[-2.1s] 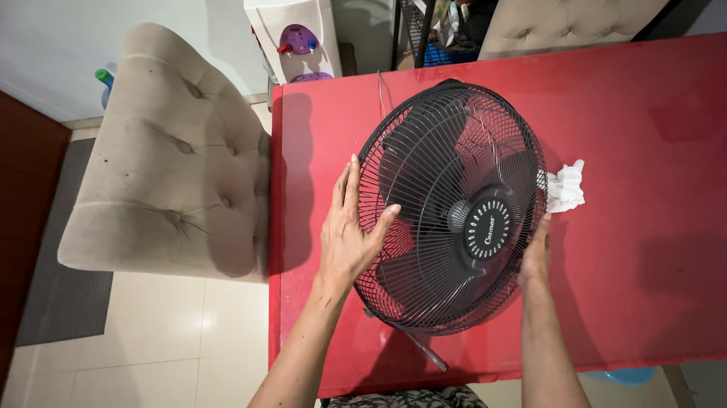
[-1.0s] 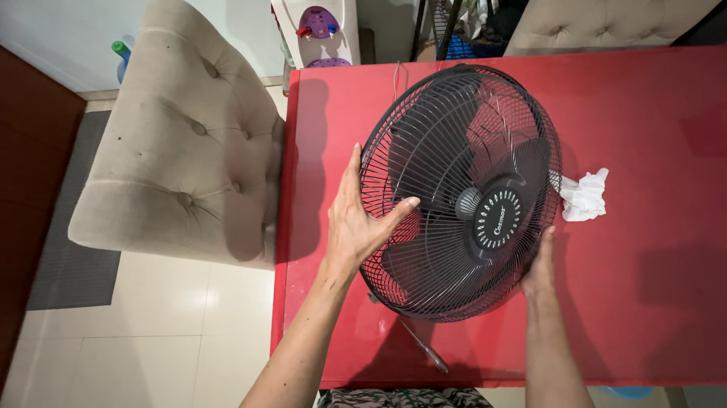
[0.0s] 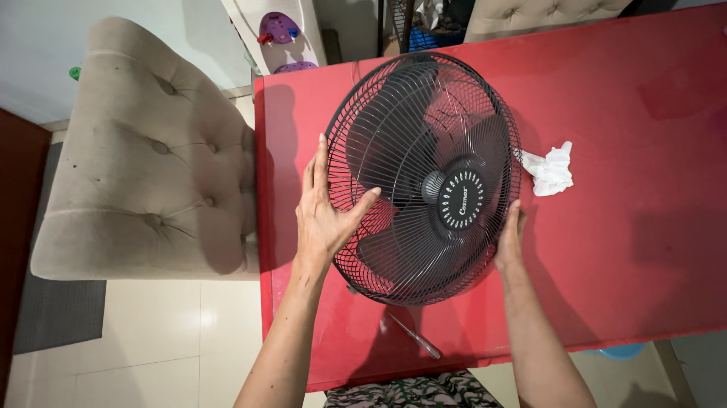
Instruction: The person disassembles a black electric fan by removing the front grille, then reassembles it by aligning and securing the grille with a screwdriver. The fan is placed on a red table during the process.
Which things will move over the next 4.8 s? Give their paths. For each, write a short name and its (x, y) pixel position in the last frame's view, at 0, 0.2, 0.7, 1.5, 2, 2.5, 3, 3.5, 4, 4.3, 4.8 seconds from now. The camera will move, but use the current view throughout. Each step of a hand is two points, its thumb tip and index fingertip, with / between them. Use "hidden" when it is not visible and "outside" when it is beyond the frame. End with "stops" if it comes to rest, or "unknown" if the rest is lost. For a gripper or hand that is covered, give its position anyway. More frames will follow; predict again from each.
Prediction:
black wire front fan grille with logo badge: (443, 189) (441, 188) (438, 187) (444, 172) (443, 164) (439, 158) (441, 164) (441, 162) (516, 158) (596, 137) (614, 172)
black electric fan body with blades and rear cage: (423, 179) (422, 177) (420, 179) (421, 164) (415, 167) (411, 164) (410, 166) (394, 183) (385, 176) (387, 179) (384, 184)
left hand: (378, 193)/(315, 134) (379, 195)/(315, 135) (371, 189)/(312, 136) (320, 257)/(328, 248) (348, 277)/(341, 264) (356, 275)/(342, 265) (351, 269)/(342, 259) (316, 238)/(300, 215) (288, 224)/(270, 204) (284, 220)/(271, 205) (271, 217)/(260, 201)
right hand: (520, 203)/(519, 207) (522, 200)/(513, 200) (524, 196)/(501, 200) (517, 195)/(492, 193) (513, 193)/(498, 196) (498, 191)/(484, 196) (501, 184)/(485, 187) (532, 181)/(498, 188) (575, 183)/(551, 202) (628, 214)/(598, 192) (639, 267)/(610, 260)

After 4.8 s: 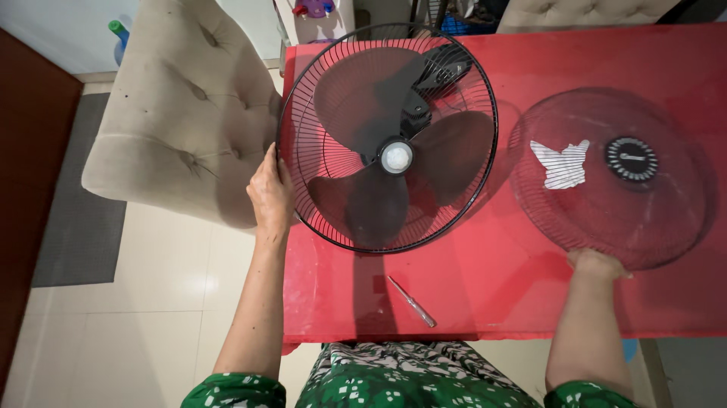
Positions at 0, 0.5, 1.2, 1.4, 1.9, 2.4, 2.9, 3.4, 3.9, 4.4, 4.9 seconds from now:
black wire front fan grille with logo badge: (619, 172) (593, 170) (574, 157) stops
black electric fan body with blades and rear cage: (393, 145) (398, 145) (403, 148) (407, 149) (409, 148) (403, 146) (401, 150) (403, 148) (405, 146) (409, 147) (401, 152)
left hand: (281, 160)/(273, 144) (291, 179)/(281, 166) (291, 188)/(285, 180) (292, 187)/(287, 181) (324, 235)/(322, 229) (318, 228)/(316, 227) (317, 221)/(306, 216) (293, 187)/(284, 182) (294, 183)/(283, 180) (290, 167)/(283, 161) (280, 175)/(271, 167)
right hand: (627, 267)/(601, 260) (599, 248)/(588, 253) (448, 222)/(452, 222) (449, 225)/(453, 226) (452, 216)/(457, 219) (488, 178)/(492, 182) (488, 173)/(500, 156) (504, 131)/(498, 126) (495, 162)/(491, 163) (501, 166)/(498, 161) (458, 115)/(469, 98)

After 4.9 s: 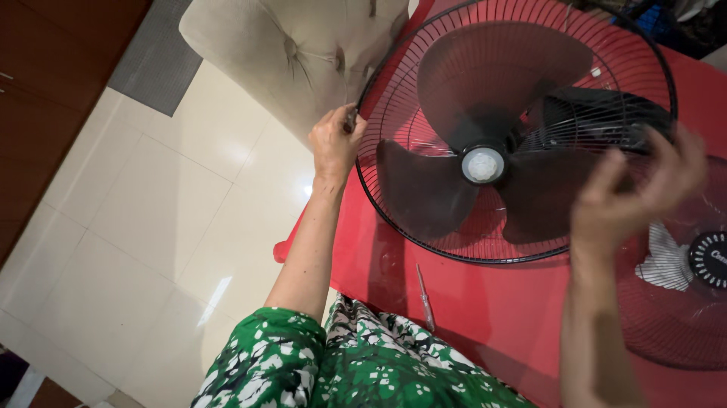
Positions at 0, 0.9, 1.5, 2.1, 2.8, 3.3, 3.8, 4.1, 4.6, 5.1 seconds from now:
black wire front fan grille with logo badge: (695, 263) (695, 263) (695, 263) (710, 269) outside outside (641, 194) (534, 155) (533, 158) (516, 166)
left hand: (357, 116)/(353, 103) (360, 115)/(354, 101) (412, 113)/(394, 80) outside/(678, 161) outside/(665, 191) outside/(701, 165) (480, 212)/(413, 159) (405, 208)/(363, 190) (414, 197)/(378, 198) (403, 196)/(369, 203)
right hand: (611, 158)/(641, 144) (370, 90)/(373, 84) outside outside outside unknown

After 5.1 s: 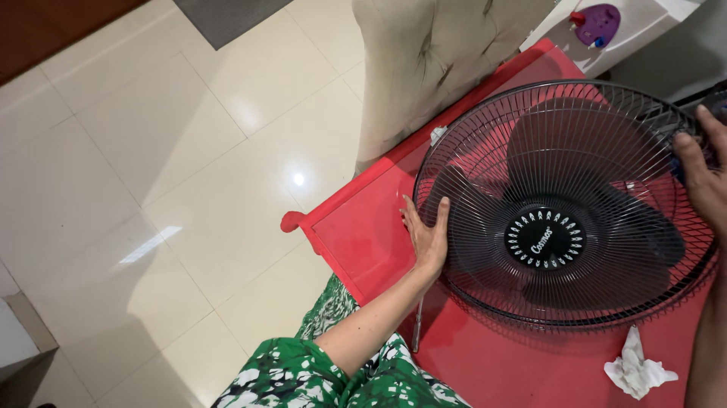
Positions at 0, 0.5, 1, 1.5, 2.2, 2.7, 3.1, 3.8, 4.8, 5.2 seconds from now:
black wire front fan grille with logo badge: (552, 222) (545, 218) (545, 216) (545, 220) (541, 216) (546, 216) (546, 217) (541, 220) (519, 203) (519, 212)
black electric fan body with blades and rear cage: (550, 210) (550, 210) (550, 210) (550, 210) (538, 206) (545, 207) (546, 206) (543, 208) (523, 195) (522, 203)
left hand: (446, 202)/(402, 197) (450, 198)/(403, 193) (451, 199)/(405, 188) (443, 194)/(409, 192) (438, 190)/(404, 183) (442, 185)/(406, 178) (442, 185)/(407, 178) (435, 182)/(411, 182) (413, 175)/(405, 180) (417, 177)/(407, 181)
right hand: (679, 136)/(701, 113) (670, 132)/(690, 115) (677, 127)/(689, 118) (676, 127)/(697, 122) (639, 159)/(679, 122) (627, 167)/(687, 134) (636, 187)/(681, 126) (661, 191)/outside (602, 184)/(702, 141) (667, 234)/(724, 237)

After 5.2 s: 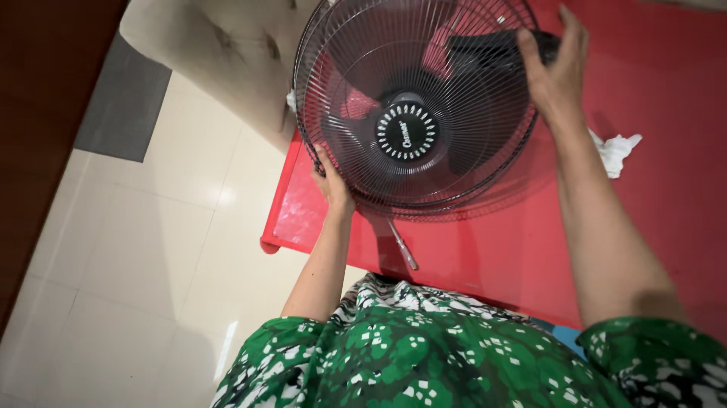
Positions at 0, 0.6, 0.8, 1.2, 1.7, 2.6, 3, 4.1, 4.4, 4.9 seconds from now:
black wire front fan grille with logo badge: (410, 113) (415, 113) (417, 112) (419, 107) (415, 103) (422, 99) stops
black electric fan body with blades and rear cage: (411, 104) (416, 102) (419, 103) (420, 92) (414, 90) (423, 88) stops
left hand: (317, 150)/(324, 157) (318, 129)/(307, 125) (320, 122)/(310, 127) (325, 116)/(303, 126) (319, 117)/(296, 124) (317, 122)/(303, 114) (319, 126)/(306, 120) (312, 123)/(305, 118) (314, 121)/(305, 126) (294, 129)/(320, 123)
right hand: (515, 41)/(561, 7) (496, 81)/(547, 56) (501, 77)/(547, 56) (497, 72)/(549, 42) (495, 73)/(555, 43) (503, 77)/(554, 52) (492, 97)/(555, 54) (491, 93)/(554, 52) (491, 94)/(556, 55) (492, 93)/(564, 53)

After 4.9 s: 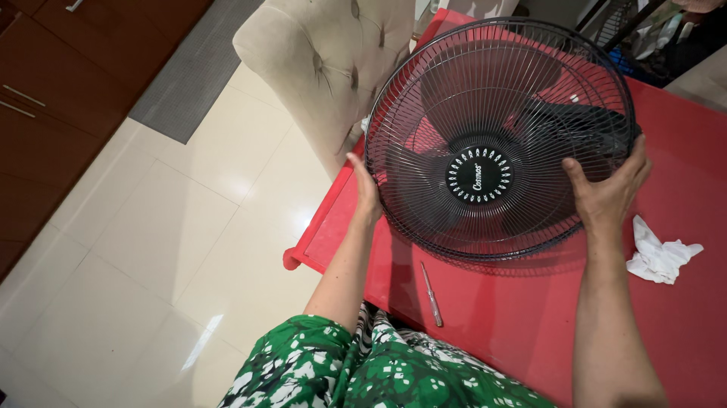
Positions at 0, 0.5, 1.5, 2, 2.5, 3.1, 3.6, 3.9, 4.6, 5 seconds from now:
black wire front fan grille with logo badge: (488, 155) (491, 157) (491, 161) (489, 162) (487, 159) (497, 170) (505, 171) (511, 176) (521, 190) (533, 187)
black electric fan body with blades and rear cage: (490, 145) (493, 147) (492, 150) (488, 152) (490, 148) (500, 152) (509, 154) (519, 159) (529, 170) (528, 173)
left hand: (354, 153)/(378, 152) (365, 154)/(387, 154) (362, 151)/(385, 153) (358, 155)/(370, 159) (361, 154)/(376, 157) (381, 170)/(387, 171) (456, 142)/(404, 55) (493, 125)/(487, 20) (493, 146)/(459, 59) (512, 151)/(466, 66)
right hand: (562, 165)/(645, 143) (569, 169)/(640, 140) (570, 172)/(635, 145) (569, 173)/(643, 140) (565, 164)/(631, 139) (570, 233)/(595, 218) (589, 233)/(594, 234) (591, 239)/(602, 242) (585, 251)/(577, 256) (616, 230)/(589, 229)

